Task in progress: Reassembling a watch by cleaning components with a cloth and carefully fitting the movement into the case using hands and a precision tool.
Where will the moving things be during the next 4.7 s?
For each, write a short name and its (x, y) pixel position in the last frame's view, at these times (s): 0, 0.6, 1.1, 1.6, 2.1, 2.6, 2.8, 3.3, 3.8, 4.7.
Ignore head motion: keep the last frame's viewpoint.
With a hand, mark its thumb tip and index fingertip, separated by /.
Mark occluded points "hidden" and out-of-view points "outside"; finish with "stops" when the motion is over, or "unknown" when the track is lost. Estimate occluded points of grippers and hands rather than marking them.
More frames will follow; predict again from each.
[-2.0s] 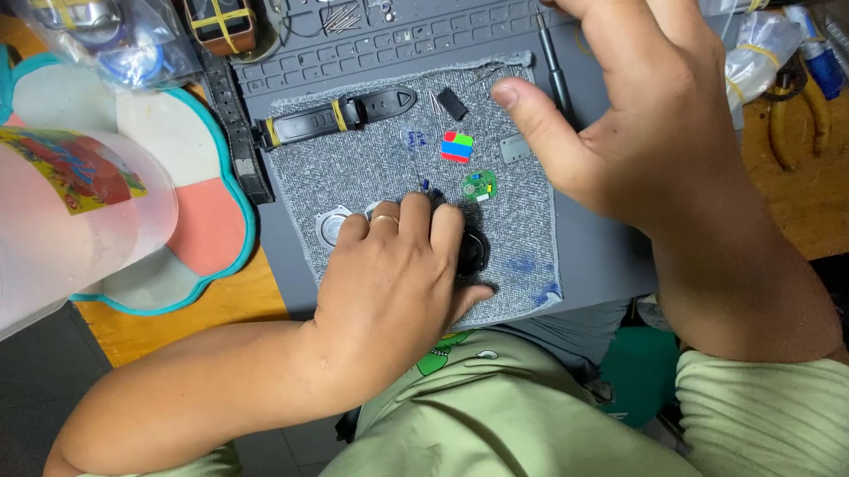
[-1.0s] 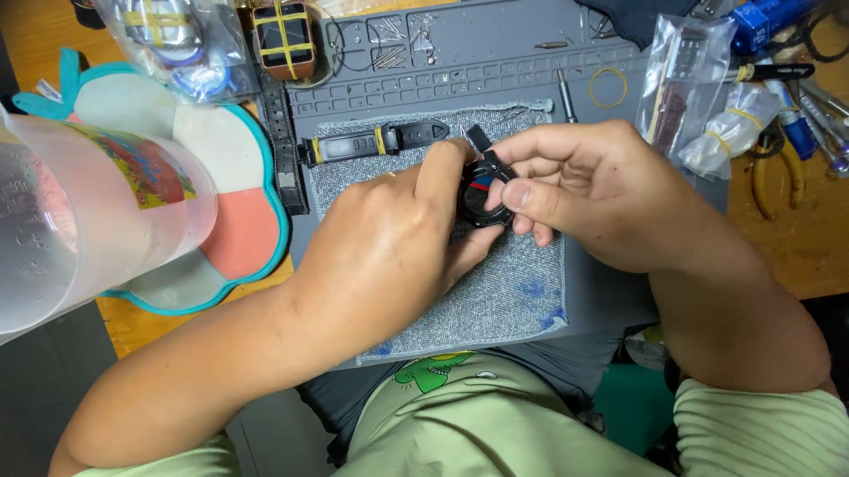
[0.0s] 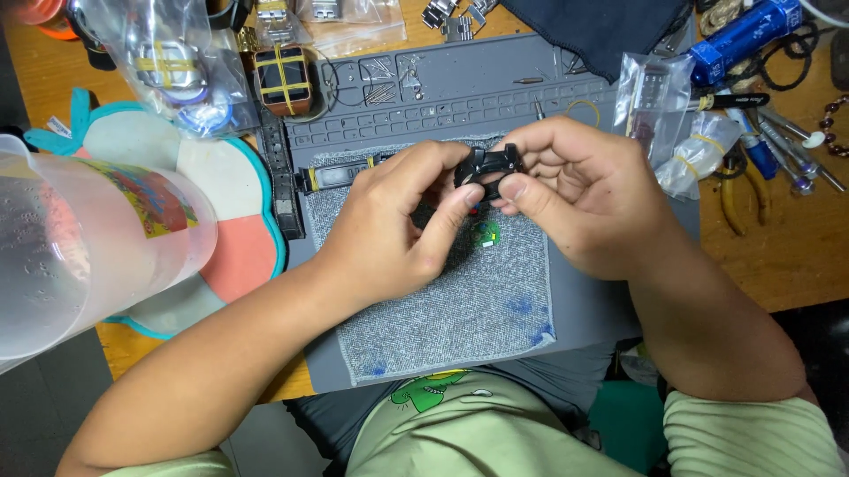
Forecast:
black round watch case: (490, 172) (495, 169) (494, 187) (489, 178) (494, 175) (495, 185) (506, 170) (496, 181) (494, 183) (494, 199)
left hand: (472, 191)/(469, 167) (480, 201)/(483, 166) (472, 207)/(482, 171) (471, 195)/(466, 168) (475, 196)/(471, 157) (481, 207)/(481, 171) (481, 198)/(477, 171) (467, 202)/(469, 175) (469, 199)/(471, 172) (470, 215)/(478, 189)
right hand: (507, 188)/(499, 160) (521, 165)/(508, 149) (500, 198)/(487, 156) (500, 185)/(495, 146) (516, 182)/(512, 154) (506, 192)/(502, 168) (523, 171)/(516, 142) (506, 180)/(504, 159) (508, 192)/(507, 163) (493, 208)/(508, 169)

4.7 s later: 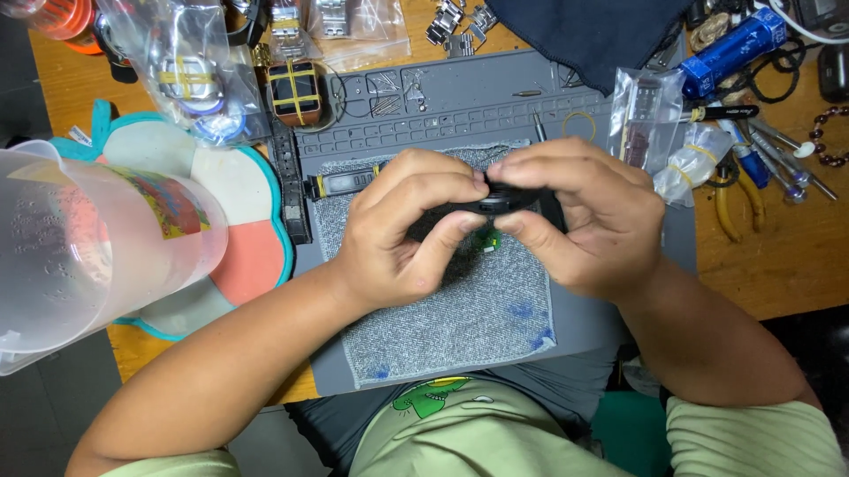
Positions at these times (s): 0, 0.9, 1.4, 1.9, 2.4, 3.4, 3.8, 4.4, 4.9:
black round watch case: (495, 200) (500, 181) (496, 198) (494, 189) (495, 209) (488, 199) (485, 184) (495, 184) (493, 183)
left hand: (472, 214)/(480, 191) (473, 197)/(472, 174) (473, 206)/(480, 184) (460, 193)/(472, 171) (479, 219)/(491, 199) (471, 211)/(482, 188) (458, 187)/(465, 167) stops
right hand: (494, 210)/(508, 172) (506, 189)/(514, 160) (498, 205)/(506, 177) (501, 201)/(509, 172) (499, 213)/(503, 197) (497, 213)/(509, 176) (498, 201)/(505, 169) (500, 195)/(512, 170) (499, 201)/(518, 163)

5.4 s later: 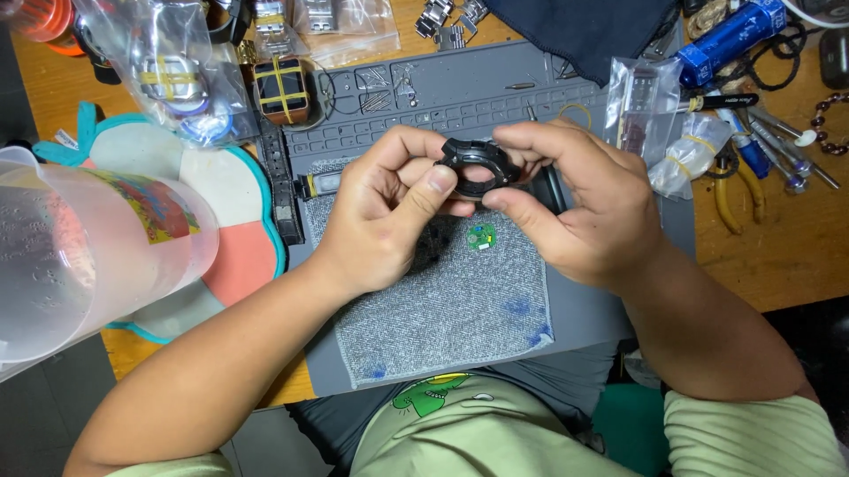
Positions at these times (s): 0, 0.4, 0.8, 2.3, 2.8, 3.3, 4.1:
black round watch case: (476, 168) (474, 170) (466, 211) (445, 294) (459, 293) (461, 280) (458, 233)
left hand: (447, 179)/(453, 159) (451, 170)/(454, 160) (459, 191)/(466, 178) (411, 239)/(411, 216) (467, 325)/(456, 268) (467, 303)/(442, 259) (475, 263)/(459, 198)
right hand: (488, 193)/(506, 132) (474, 211)/(498, 119) (449, 252)/(464, 165) (488, 165)/(478, 151) (496, 162)/(486, 149) (453, 198)/(443, 170) (503, 152)/(494, 144)

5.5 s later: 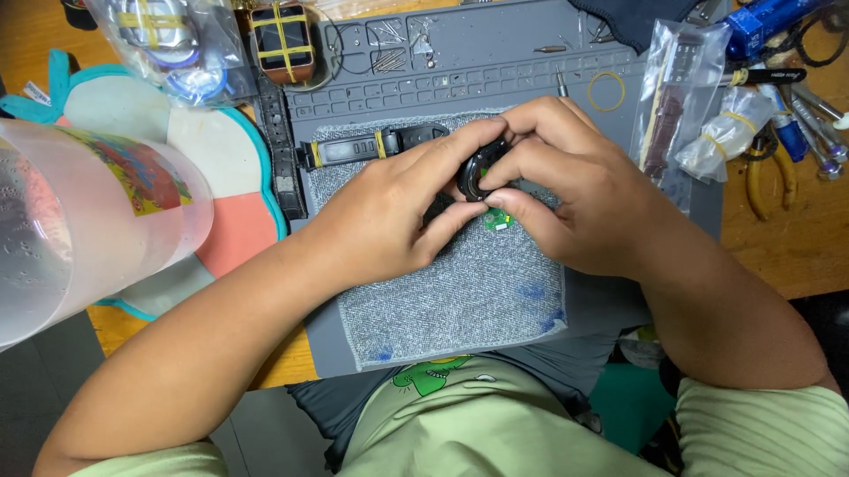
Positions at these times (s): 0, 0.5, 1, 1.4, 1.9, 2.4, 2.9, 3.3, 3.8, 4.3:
black round watch case: (486, 170) (487, 184) (477, 157) (460, 138) (457, 144) (441, 157) (445, 182) (454, 183) stops
dark gray precision screwdriver: (564, 90) (564, 90) (573, 134) (578, 157) (581, 138) (584, 181) (672, 205) (676, 219) (666, 252) (671, 224)
left hand: (480, 212)/(499, 126) (478, 227)/(508, 138) (476, 204)/(487, 114) (463, 187)/(471, 88) (455, 192)/(479, 99) (407, 204)/(469, 113) (464, 229)/(482, 141) (469, 224)/(501, 127) (467, 226)/(497, 139) (464, 229)/(492, 154)
right hand: (497, 191)/(490, 188) (500, 209)/(500, 201) (530, 168)/(506, 142) (567, 147)/(582, 109) (581, 135)/(576, 102) (591, 153)/(555, 162) (580, 212)/(565, 184) (591, 218)/(575, 190) (563, 232)/(549, 208) (553, 209)/(538, 193)

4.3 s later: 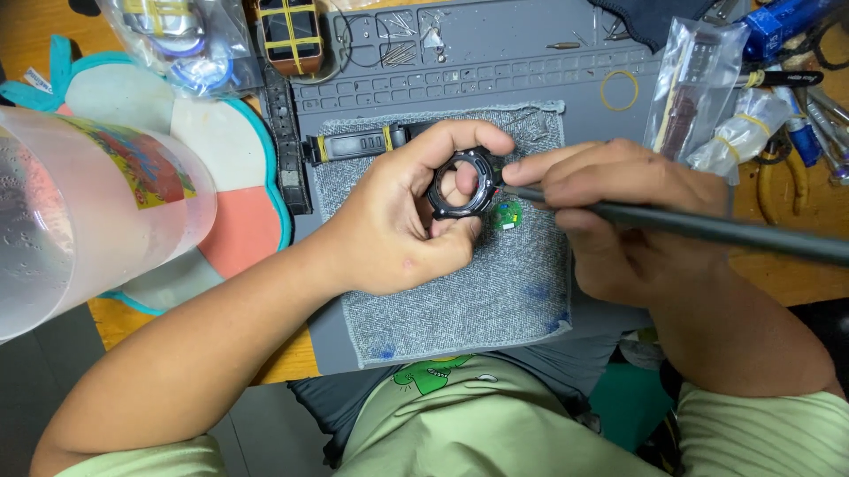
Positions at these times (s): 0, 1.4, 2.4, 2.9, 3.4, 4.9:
black round watch case: (464, 184) (471, 198) (466, 196) (473, 183) (487, 185) (486, 178)
dark gray precision screwdriver: (696, 227) (690, 238) (683, 286) (710, 223) (708, 214) (572, 278)
left hand: (475, 227)/(507, 151) (477, 235)/(519, 170) (477, 231)/(516, 169) (495, 227)/(487, 139) (503, 234)/(512, 133) (503, 219)/(503, 130)
right hand: (572, 209)/(556, 192) (594, 228)/(596, 204) (557, 258)/(567, 221) (638, 208)/(622, 186) (617, 197)/(610, 174) (521, 233)/(517, 212)

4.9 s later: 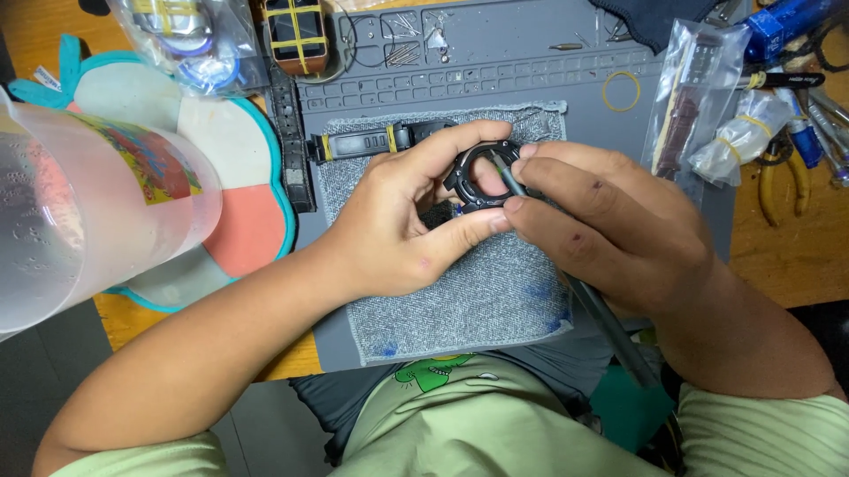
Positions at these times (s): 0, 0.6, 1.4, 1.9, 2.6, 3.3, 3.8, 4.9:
black round watch case: (488, 176) (481, 189) (468, 218) (469, 218) (476, 242) (475, 244) (476, 247) (474, 237)
dark gray precision screwdriver: (573, 276) (672, 232) (664, 228) (665, 274) (614, 165) (576, 162) (569, 164) (592, 159)
left hand: (505, 217)/(505, 128) (512, 237)/(486, 151) (506, 237)/(476, 194) (489, 237)/(473, 185) (519, 267)/(502, 209) (517, 278)/(508, 211) (516, 285)/(508, 214) (518, 270)/(510, 207)
right hand: (523, 231)/(519, 210) (580, 232)/(573, 196) (568, 238)/(552, 217) (566, 269)/(549, 246) (550, 219)/(541, 197) (550, 193)/(527, 187) (546, 188)/(525, 187) (554, 196)/(535, 189)

